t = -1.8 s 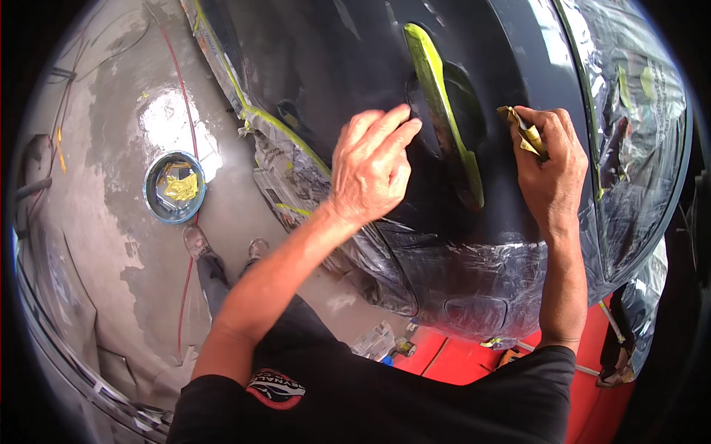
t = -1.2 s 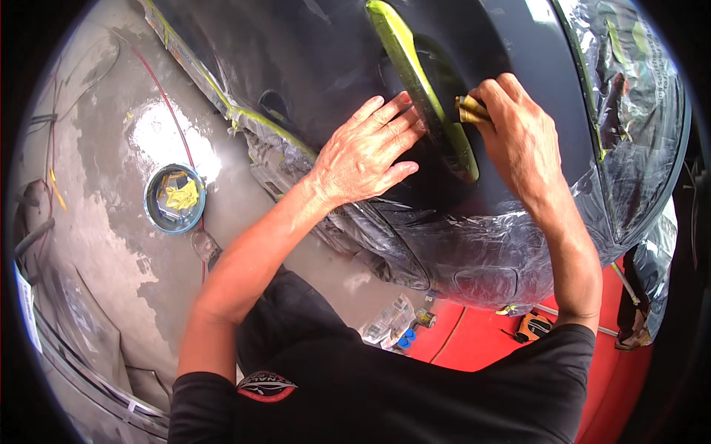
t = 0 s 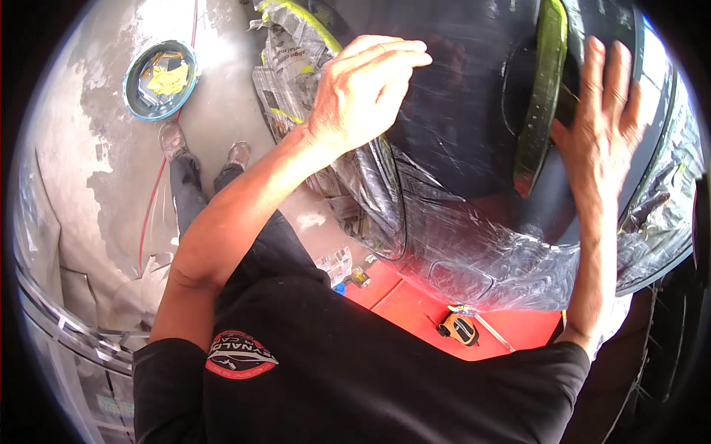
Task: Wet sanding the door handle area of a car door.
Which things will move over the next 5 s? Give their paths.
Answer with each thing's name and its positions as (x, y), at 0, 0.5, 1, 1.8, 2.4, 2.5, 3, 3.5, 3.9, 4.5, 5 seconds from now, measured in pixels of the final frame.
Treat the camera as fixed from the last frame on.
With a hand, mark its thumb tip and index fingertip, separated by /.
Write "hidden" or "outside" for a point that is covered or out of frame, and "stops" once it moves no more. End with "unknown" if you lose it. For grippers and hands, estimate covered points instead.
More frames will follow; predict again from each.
folded grey and yellow sandpaper: (567, 103) (583, 129) (535, 242) (417, 209) (382, 194) (371, 186) (352, 183) (283, 171) (298, 183) (275, 169) (296, 139)
left hand: (403, 68)/(421, 58) (488, 146)/(523, 102) (478, 157)/(508, 117) (412, 217)/(406, 191) (381, 222)/(384, 167) (367, 211)/(374, 147) (358, 234)/(371, 119) (287, 167)/(306, 121) (330, 205)/(335, 166) (269, 170)/(270, 141) (292, 143)/(288, 122)
right hand: (559, 114)/(596, 43) (572, 123)/(602, 114) (521, 221)/(541, 226) (432, 218)/(445, 199) (406, 193)/(408, 182) (401, 191)/(404, 181) (394, 200)/(401, 186) (344, 243)/(374, 159) (369, 224)/(379, 203) (514, 129)/(557, 109) (518, 122)/(556, 91)

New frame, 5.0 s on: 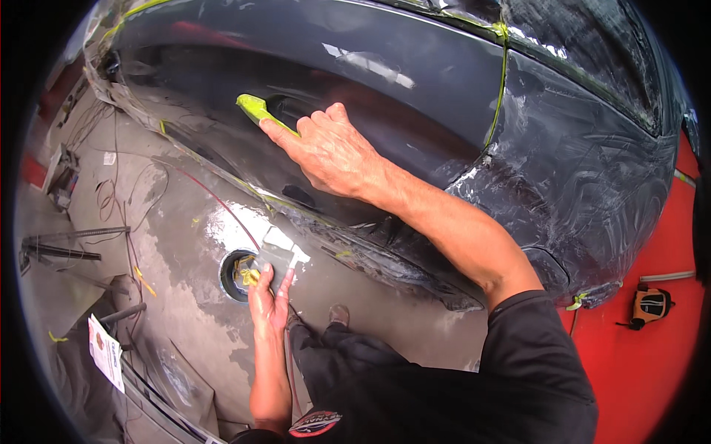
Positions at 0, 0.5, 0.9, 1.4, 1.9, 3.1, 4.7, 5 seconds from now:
folded grey and yellow sandpaper: (272, 263) (290, 157) (309, 144) (304, 96) (302, 148) (307, 100) (334, 101) (310, 104)
car door handle wrapped in yellow-green tape: (282, 129) (282, 119) (290, 116) (284, 120) (289, 118) (287, 118) (274, 125) (271, 122)
left hand: (267, 266)/(265, 258) (288, 166)/(276, 150) (310, 153)/(300, 130) (320, 151)/(299, 112) (309, 155)/(289, 127) (325, 155)/(302, 115) (331, 176)/(321, 119) (332, 167)/(301, 109)
right hand: (303, 154)/(271, 127) (316, 155)/(279, 119) (314, 149)/(286, 102) (320, 157)/(279, 115) (323, 154)/(285, 110) (323, 155)/(286, 115) (320, 157)/(275, 123) (320, 157)/(275, 125)

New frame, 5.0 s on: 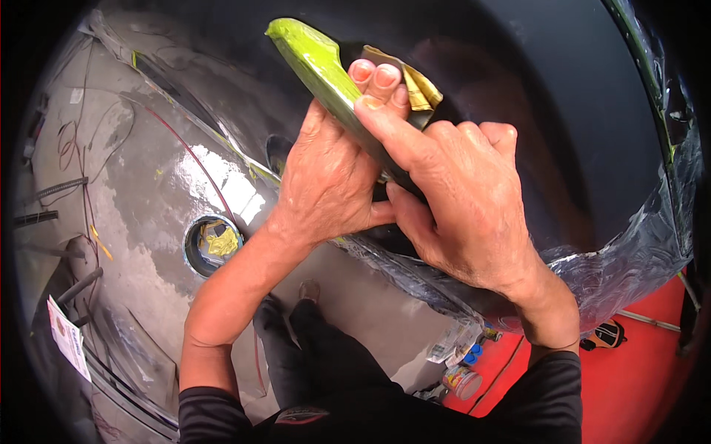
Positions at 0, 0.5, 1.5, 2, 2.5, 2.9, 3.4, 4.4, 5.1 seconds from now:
folded grey and yellow sandpaper: (411, 84) (378, 179) (389, 115) (395, 79) (378, 276) (475, 265) (518, 139) (411, 97) (341, 42)
car door handle wrapped in yellow-green tape: (342, 100) (363, 108) (388, 108) (365, 109) (402, 124) stops
left hand: (412, 195)/(398, 91) (392, 217)/(371, 137) (399, 196)/(398, 147) (399, 196)/(386, 127) (367, 303)/(376, 277) (378, 234)/(359, 164) (344, 120)/(407, 108) (348, 133)/(400, 117) (347, 128)/(399, 116)
right hand: (418, 190)/(369, 118) (418, 185)/(374, 107) (422, 181)/(379, 107) (414, 190)/(370, 112) (413, 293)/(355, 260) (516, 255)/(499, 224) (514, 155)/(511, 117) (463, 96)/(430, 71) (390, 32)/(360, 16)

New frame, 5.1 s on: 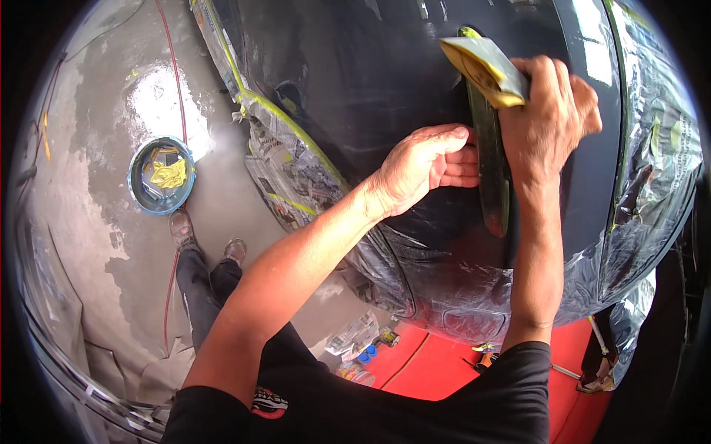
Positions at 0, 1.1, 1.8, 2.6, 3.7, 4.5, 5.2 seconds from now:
folded grey and yellow sandpaper: (485, 71) (511, 30) outside (536, 42) (543, 87) (563, 186) (542, 244)
left hand: (460, 127)/(486, 138) (458, 128)/(487, 142) (460, 122)/(492, 148) (424, 125)/(426, 122) (458, 135)/(467, 104) (417, 226)/(445, 193) (158, 203)/(159, 177)
right hand: (516, 91)/(516, 74) (552, 52)/(551, 31) outside (573, 93)/(577, 75) (574, 125)/(580, 112) (562, 209)/(591, 185) (531, 267)/(567, 249)

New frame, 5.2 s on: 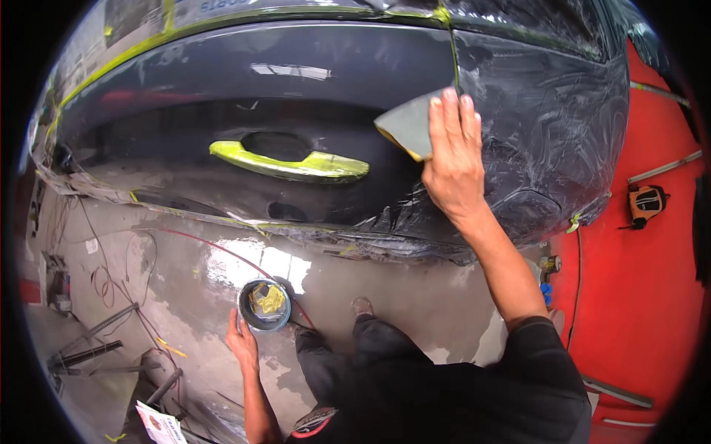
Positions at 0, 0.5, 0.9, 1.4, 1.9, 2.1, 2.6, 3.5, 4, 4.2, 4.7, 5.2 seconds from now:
folded grey and yellow sandpaper: (411, 125) (407, 94) (415, 122) (405, 111) (528, 109) (502, 143) (421, 191) (424, 205) (372, 215) (409, 205) (366, 213) (268, 193)
left hand: (243, 319)/(235, 308) (269, 317)/(263, 306) (270, 315)/(265, 305) (274, 308)/(272, 298) (336, 225)/(341, 201) (419, 168)/(419, 126) (395, 211)/(396, 180) (379, 212)/(360, 186) (335, 256)/(319, 240) (323, 280)/(308, 266) (318, 292)/(301, 281) unknown
right hand: (445, 145)/(436, 96) (433, 113)/(431, 68) (438, 133)/(436, 90) (430, 143)/(431, 96) (511, 117)/(500, 107) (495, 148)/(492, 133) (442, 182)/(419, 160) (412, 207)/(403, 173) (391, 203)/(367, 186) (416, 191)/(394, 175) (386, 206)/(360, 186) (288, 189)/(263, 173)

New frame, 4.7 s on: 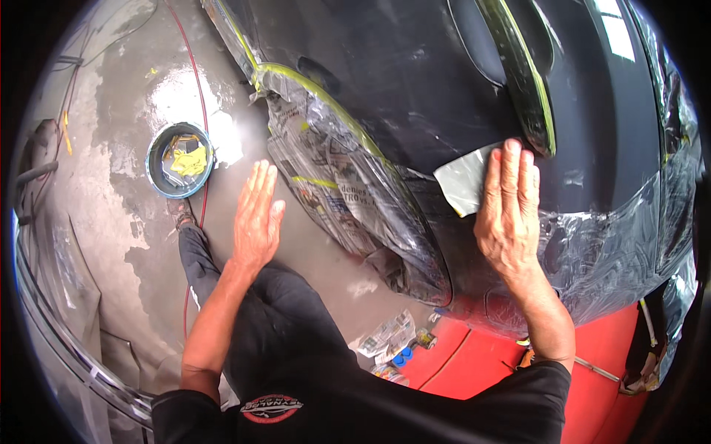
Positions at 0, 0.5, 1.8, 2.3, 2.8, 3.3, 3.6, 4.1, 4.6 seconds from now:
folded grey and yellow sandpaper: (467, 180) (412, 33) (393, 8) (299, 70) (463, 142) (407, 110) outside hidden hidden
right hand: (495, 198)/(502, 154) (445, 60)/(453, 14) (427, 27)/outside (346, 88)/(329, 26) (470, 157)/(467, 112) (429, 137)/(431, 81) unknown

